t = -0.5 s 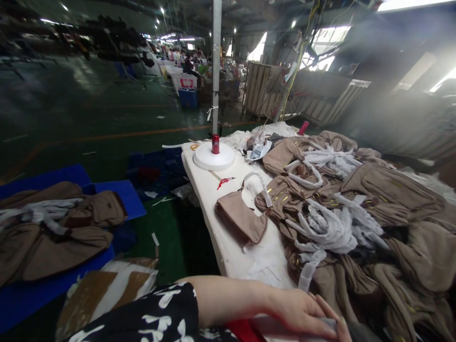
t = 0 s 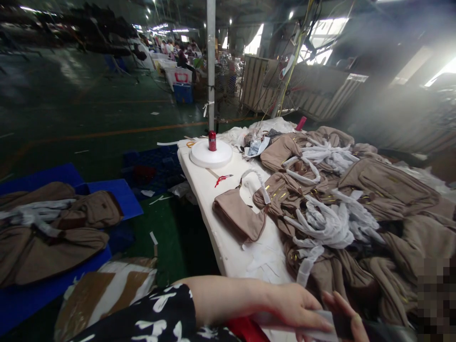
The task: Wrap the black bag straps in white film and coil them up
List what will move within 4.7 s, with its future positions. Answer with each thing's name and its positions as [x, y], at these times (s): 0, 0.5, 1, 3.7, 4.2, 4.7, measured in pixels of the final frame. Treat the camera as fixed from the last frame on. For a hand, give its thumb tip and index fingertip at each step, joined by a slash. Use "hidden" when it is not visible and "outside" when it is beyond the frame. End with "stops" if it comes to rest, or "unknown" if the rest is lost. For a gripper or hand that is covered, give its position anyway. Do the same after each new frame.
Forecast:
black bag strap in white film sleeve: [324, 325] [334, 321] [357, 329] [296, 225] [299, 233] [282, 215]
left hand: [332, 334]/[317, 338] [335, 327]/[322, 330] outside/[341, 340] [302, 204]/[308, 221] [295, 229]/[284, 236] [287, 203]/[285, 208]

